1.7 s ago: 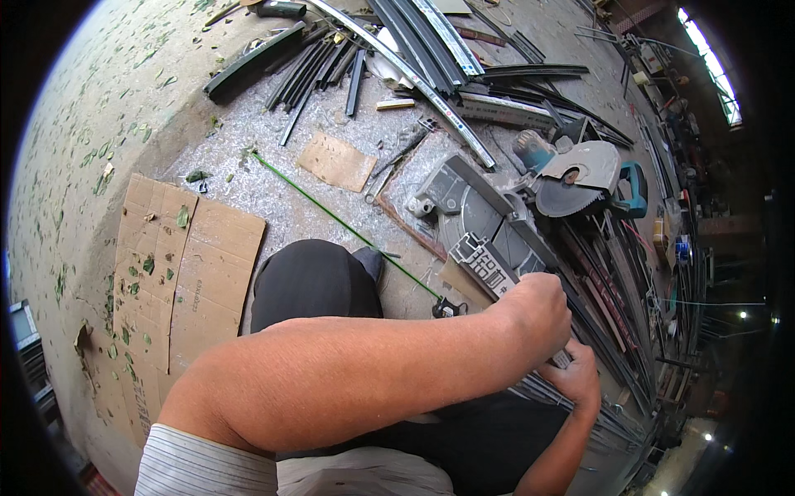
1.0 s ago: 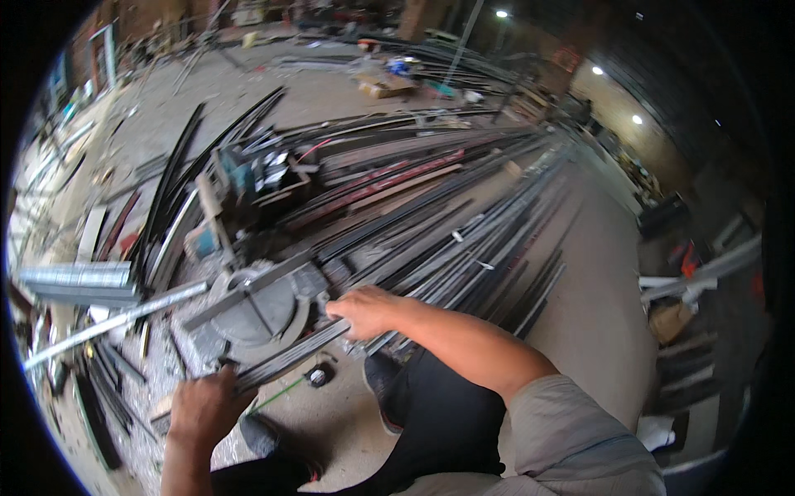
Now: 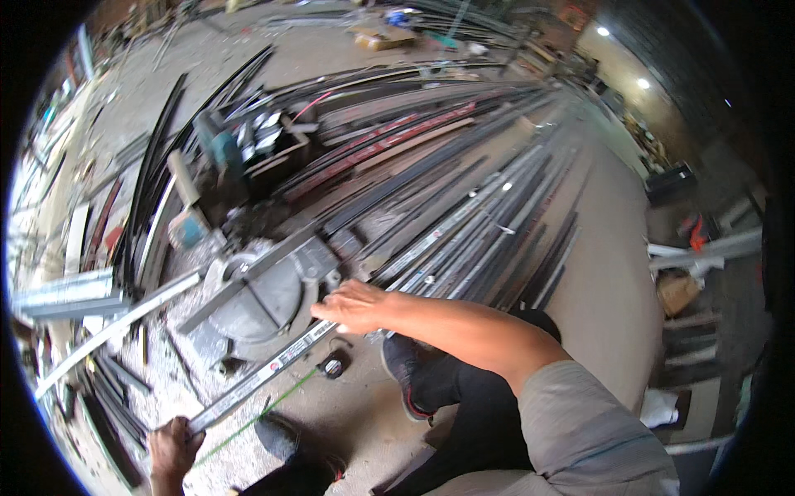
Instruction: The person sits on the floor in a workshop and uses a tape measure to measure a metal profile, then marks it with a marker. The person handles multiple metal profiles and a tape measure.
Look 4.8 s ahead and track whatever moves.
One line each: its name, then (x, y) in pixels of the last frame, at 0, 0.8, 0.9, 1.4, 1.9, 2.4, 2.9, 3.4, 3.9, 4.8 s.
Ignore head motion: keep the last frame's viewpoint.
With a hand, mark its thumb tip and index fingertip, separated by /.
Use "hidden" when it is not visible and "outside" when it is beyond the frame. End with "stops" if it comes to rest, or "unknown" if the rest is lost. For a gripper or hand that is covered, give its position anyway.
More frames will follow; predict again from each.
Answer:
long metal profile with white printed label: (313, 335) (248, 346) (248, 346) (242, 342) (239, 341) (231, 343) (225, 347) (256, 324) (249, 332) (245, 338)
black tape measure with green blade: (333, 365) (333, 365) (333, 365) (333, 365) (333, 365) (333, 365) (333, 365) (333, 365) (333, 365) (344, 380)
left hand: (201, 436)/(184, 425) (161, 425)/(151, 411) (161, 425)/(151, 411) (160, 424)/(149, 413) (167, 421)/(156, 410) (193, 400)/(172, 381) (178, 397)/(170, 390) (171, 403)/(160, 384) (174, 400)/(164, 378) (198, 392)/(185, 366)
right hand: (341, 324)/(328, 307) (266, 343)/(254, 330) (262, 344)/(252, 331) (249, 344)/(243, 331) (254, 339)/(239, 326) (258, 332)/(239, 322) (239, 347)/(225, 335) (228, 361)/(213, 345) (287, 366)/(270, 354) (348, 389)/(327, 372)

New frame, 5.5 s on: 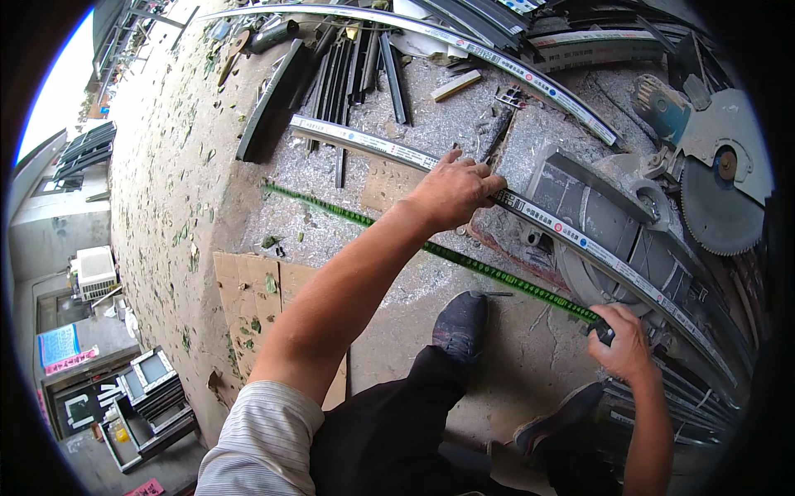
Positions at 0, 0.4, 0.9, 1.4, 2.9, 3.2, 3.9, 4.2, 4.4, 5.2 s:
black tape measure with green blade: (602, 330) (615, 306) (627, 286) (630, 281) (621, 269) (622, 271) (617, 268) (612, 267) stops
left hand: (489, 201)/(499, 185) (494, 206)/(498, 180) (517, 230)/(504, 179) (492, 205)/(501, 181) (480, 199)/(485, 182) (489, 196)/(495, 180) (483, 196)/(492, 179) (476, 195)/(488, 178) stops
right hand: (595, 335)/(597, 310) (607, 309)/(606, 284) (617, 290)/(617, 266) (619, 283)/(618, 261) (615, 266)/(616, 261) (615, 266)/(616, 261) (612, 266)/(615, 262) (605, 266)/(614, 260) (603, 264)/(614, 259) (603, 261)/(615, 251)

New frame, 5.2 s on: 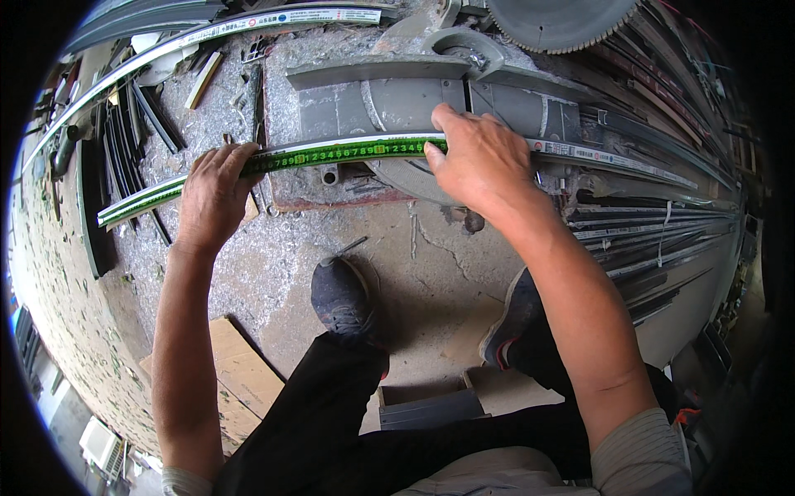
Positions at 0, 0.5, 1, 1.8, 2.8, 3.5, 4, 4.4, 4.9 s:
long metal profile with white printed label: (397, 136) (422, 135) stops
black tape measure with green blade: (441, 149) (439, 147) (434, 147) (434, 146) (475, 154) stops
white marker with red end: hidden hidden hidden hidden hidden (476, 219) (518, 219) (471, 199) (452, 197)
clear marker cap: hidden hidden hidden hidden hidden hidden (485, 226) (424, 205) (418, 207)
left hand: (255, 172)/(252, 146) (259, 180)/(260, 135) (377, 208)/(396, 147) (404, 197)/(405, 142) (400, 198)/(402, 138) (396, 199)/(400, 137) (401, 199)/(402, 137) (423, 201)/(408, 137) (428, 197)/(408, 139)
right hand: (434, 148)/(448, 128) (434, 149)/(443, 128) (434, 146)/(437, 128) (433, 147)/(439, 129) (533, 143)/(535, 145) (473, 199)/(477, 210) (521, 213)/(522, 218) (459, 200)/(472, 194) (425, 205)/(431, 200)

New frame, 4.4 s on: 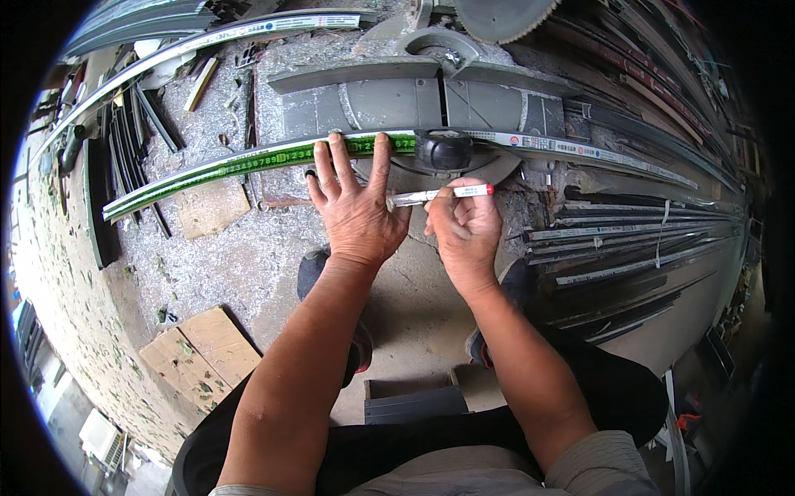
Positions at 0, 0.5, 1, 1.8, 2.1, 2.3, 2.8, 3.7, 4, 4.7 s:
white marker with red end: (445, 193) (426, 192) (483, 181) (417, 113) (414, 115) stops
right hand: (433, 194)/(445, 189) (400, 199)/(406, 194) (451, 174)/(457, 180) (393, 128)/(397, 119) (393, 132)/(393, 119) stops

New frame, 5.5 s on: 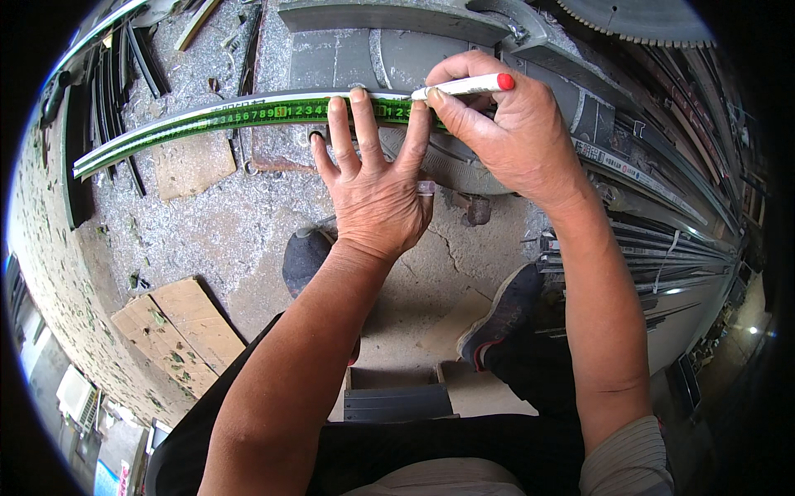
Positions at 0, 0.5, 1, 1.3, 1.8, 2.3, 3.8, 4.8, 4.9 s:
long metal profile with white printed label: (393, 94) (393, 94) (393, 94) (393, 94) (393, 94) (393, 94) (406, 104) (417, 110) (424, 109)
black tape measure with green blade: (500, 139) (500, 139) (500, 139) (500, 139) (500, 139) (500, 139) (471, 137) (436, 267) (428, 270)
white marker with red end: (465, 86) (473, 82) (547, 190) (512, 199) (462, 183) (506, 195) (506, 226) stops
clear marker cap: (426, 187) (426, 186) (426, 185) (424, 185) (424, 187) (461, 193) (496, 233) stops
right hand: (437, 101)/(434, 85) (439, 93)/(440, 80) (510, 182)/(516, 174) (479, 197)/(487, 191) (434, 188)/(440, 184) (496, 187)/(488, 191) (457, 159)/(465, 113) (429, 286)/(433, 241) (419, 285)/(427, 248)

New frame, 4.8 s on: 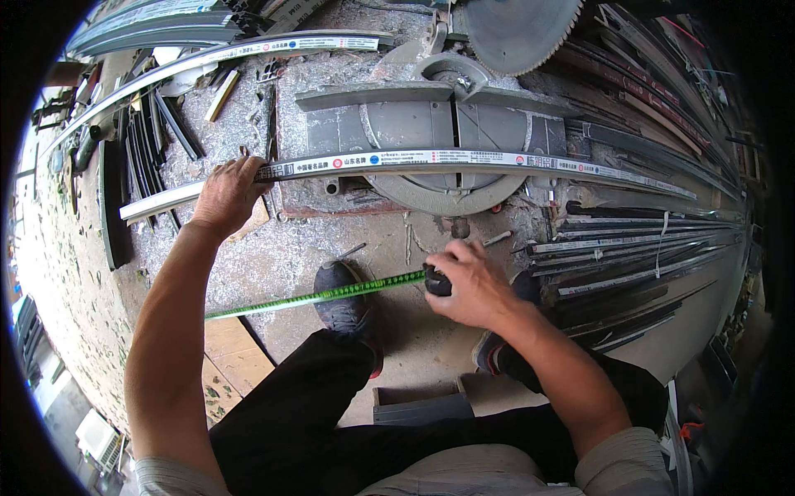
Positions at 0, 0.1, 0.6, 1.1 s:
long metal profile with white printed label: (404, 159) (408, 158) (410, 161) (429, 159)
black tape measure with green blade: (437, 280) (433, 286) (422, 271) (427, 278)
right hand: (433, 295)/(432, 260) (426, 299)/(429, 269) (424, 280)/(428, 258) (590, 136)/(583, 144)

